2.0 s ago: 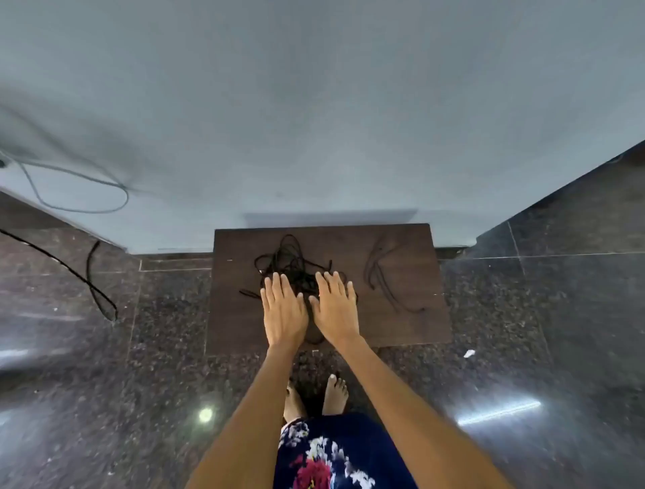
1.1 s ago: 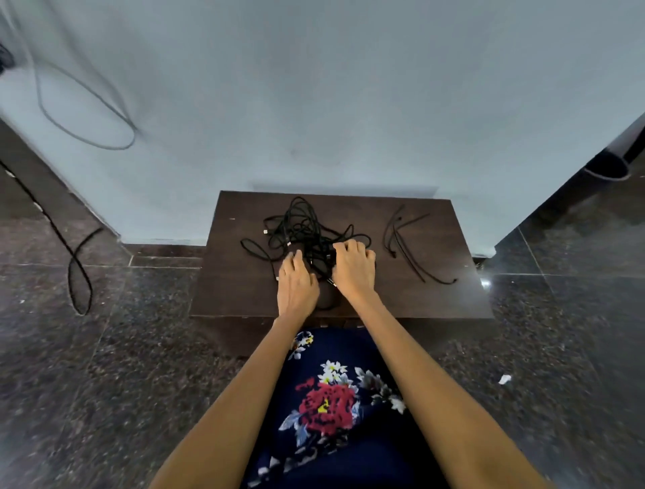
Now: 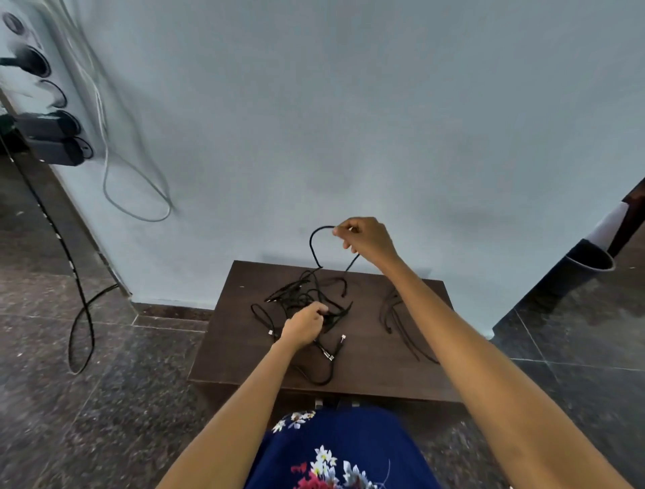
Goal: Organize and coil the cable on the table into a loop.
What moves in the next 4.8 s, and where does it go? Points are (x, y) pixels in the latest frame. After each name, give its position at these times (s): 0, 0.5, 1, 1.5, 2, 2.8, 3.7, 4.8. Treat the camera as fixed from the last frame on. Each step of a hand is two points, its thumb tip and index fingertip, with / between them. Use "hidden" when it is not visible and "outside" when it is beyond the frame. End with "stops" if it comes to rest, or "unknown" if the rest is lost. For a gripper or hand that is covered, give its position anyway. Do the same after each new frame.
black USB cable: (324, 228) (319, 217) (333, 220) (323, 226) (308, 226) (301, 236) (327, 222) (275, 311)
left hand: (318, 318)/(325, 310) (308, 268)/(301, 260) (316, 225)/(325, 236) (305, 222)/(312, 226) (284, 198)/(295, 212) (300, 200)/(303, 217) (253, 231)/(245, 260) (269, 295)/(291, 331)
right hand: (333, 228)/(335, 237) (353, 177)/(344, 183) (341, 260)/(343, 237) (339, 236)/(326, 232) (339, 251)/(334, 242) (313, 271)/(316, 225) (364, 246)/(354, 254) (269, 298)/(300, 312)

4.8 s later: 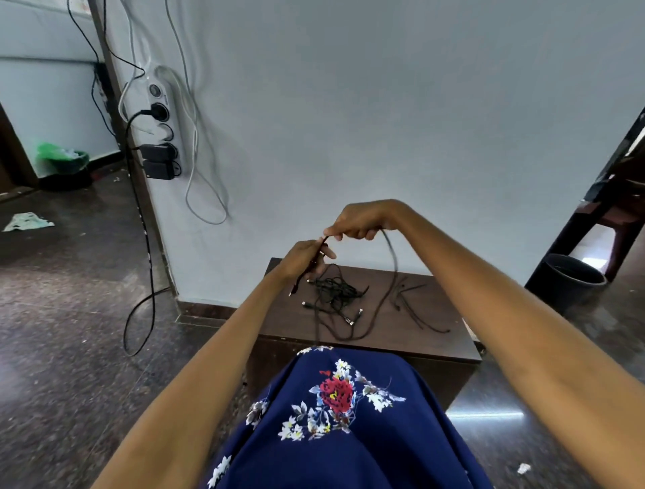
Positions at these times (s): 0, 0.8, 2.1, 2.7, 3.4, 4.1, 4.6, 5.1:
black USB cable: (324, 242) (283, 265) (264, 282) (283, 282) (258, 283) (278, 292) (312, 288) (350, 278)
left hand: (320, 235)/(333, 258) (286, 231)/(292, 237) (270, 273)/(279, 280) (279, 259)/(285, 281) (267, 294)/(268, 297) (272, 260)/(271, 287) (307, 269)/(318, 276) (347, 264)/(354, 269)
right hand: (323, 231)/(341, 239) (286, 296)/(290, 312) (266, 299)/(271, 316) (289, 249)/(296, 267) (262, 327)/(272, 324) (275, 268)/(268, 284) (316, 258)/(311, 279) (398, 287)/(393, 291)

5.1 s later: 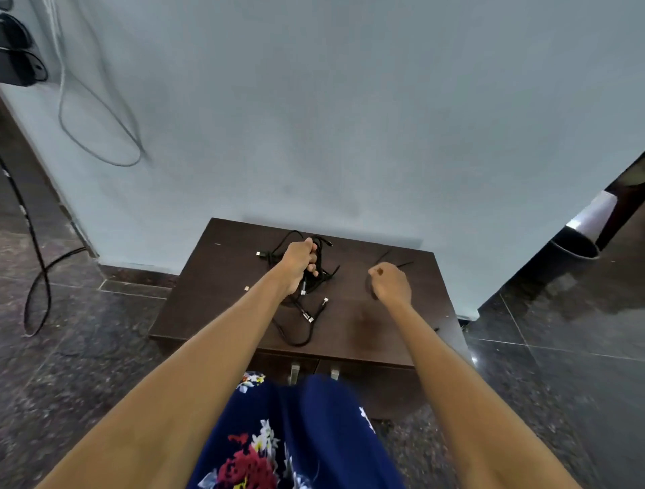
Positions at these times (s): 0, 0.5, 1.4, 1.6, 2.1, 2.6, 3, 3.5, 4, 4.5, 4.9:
black USB cable: (311, 262) (312, 255) (257, 237) (263, 238) (260, 241) (241, 259) (245, 262) (249, 266) (241, 288) (218, 292) (204, 280)
black zip tie: hidden (379, 286) (322, 217) (313, 212) (292, 220) (262, 231) (253, 247) (251, 248) (255, 246) (232, 247) (226, 241)
left hand: (309, 241)/(317, 251) (307, 237)/(315, 247) (242, 223)/(252, 230) (247, 218)/(264, 232) (257, 224)/(269, 240) (235, 234)/(242, 235) (229, 246)/(243, 230) (233, 248)/(238, 225) (254, 249)/(251, 262) (231, 255)/(231, 260) (208, 246)/(199, 258)
right hand: (378, 272)/(371, 276) (379, 286)/(386, 289) (305, 227)/(306, 231) (293, 227)/(295, 231) (274, 232)/(276, 233) (264, 209)/(260, 211) (249, 251)/(254, 254) (248, 255)/(249, 260) (257, 245)/(252, 249) (233, 247)/(226, 248) (228, 246)/(227, 242)

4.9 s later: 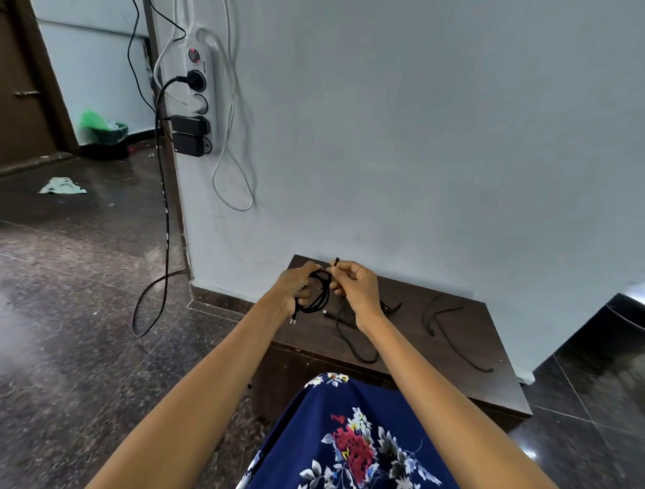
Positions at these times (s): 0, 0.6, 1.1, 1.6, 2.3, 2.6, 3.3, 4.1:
black USB cable: (314, 291) (320, 292) (323, 296) (320, 297) (322, 295) (320, 296) (326, 301) (332, 307)
black zip tie: (333, 265) (323, 262) (331, 268) (328, 272) (330, 271) (328, 274) (331, 276) (340, 277)
left hand: (318, 268)/(315, 275) (325, 265)/(329, 271) (328, 270)/(330, 276) (326, 276)/(326, 278) (326, 274)/(324, 278) (324, 277)/(322, 280) (326, 277)/(325, 283) (337, 272)/(335, 290)

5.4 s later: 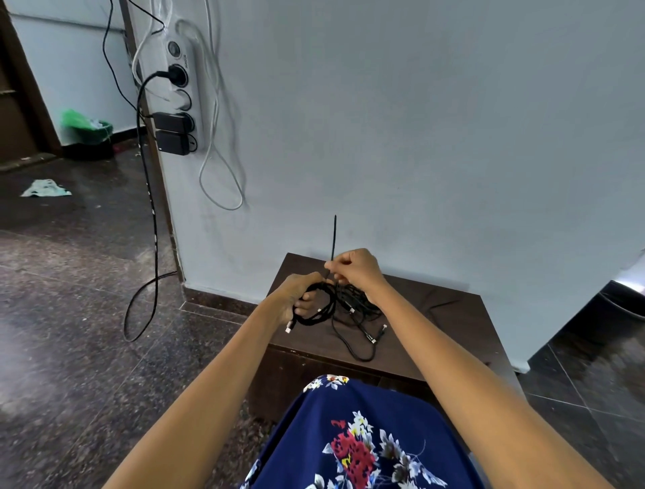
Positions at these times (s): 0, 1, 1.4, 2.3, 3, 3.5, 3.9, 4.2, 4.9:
black USB cable: (315, 303) (374, 288) (403, 285) (401, 290) stops
black USB cable: hidden hidden hidden (347, 325) (333, 229) (329, 224) (323, 232) (339, 237) (349, 234)
black zip tie: (334, 247) (353, 240) (376, 254) (361, 265) stops
tangle of black cables: (356, 308) (356, 308) (356, 308) (359, 295) (359, 292) (364, 290) (355, 314) stops
left hand: (324, 278)/(328, 288) (365, 273)/(368, 278) (387, 271)/(400, 278) (346, 296)/(335, 302) (326, 199)/(327, 213) (335, 200)/(335, 205) (345, 211)/(344, 228) (344, 225)/(335, 240) (328, 226)/(326, 249)
right hand: (326, 264)/(328, 266) (375, 281)/(365, 284) (408, 294)/(400, 298) (355, 314)/(361, 310) (383, 297)/(384, 313) (391, 281)/(386, 287) (359, 284)/(358, 292) (342, 237)/(343, 225) (364, 251)/(365, 219)

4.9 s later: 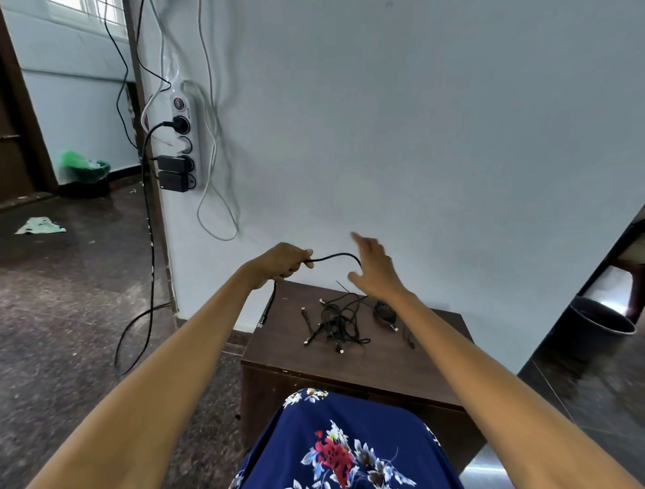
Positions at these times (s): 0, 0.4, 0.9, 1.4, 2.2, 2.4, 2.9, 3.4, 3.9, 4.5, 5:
black USB cable: (333, 256) (325, 240) (319, 270) (311, 263) (325, 259) (317, 266) (308, 274) (306, 266) (307, 271) (293, 260) (306, 301)
left hand: (314, 249)/(312, 269) (317, 229)/(318, 245) (316, 258)/(325, 273) (311, 232)/(313, 249) (320, 240)/(318, 255) (320, 242)/(323, 256) (311, 243)/(323, 252) (319, 267)/(316, 281) (309, 264)/(308, 274) (284, 244)/(288, 251) (297, 288)/(303, 293)
right hand: (347, 271)/(347, 243) (330, 261)/(326, 269) (314, 253)/(334, 268) (316, 277)/(318, 292) (334, 254)/(331, 267) (338, 265)/(329, 280) (314, 289)/(310, 304) (321, 277)/(325, 285) (323, 269)/(332, 277) (340, 328)/(330, 332) (330, 351)/(329, 336)

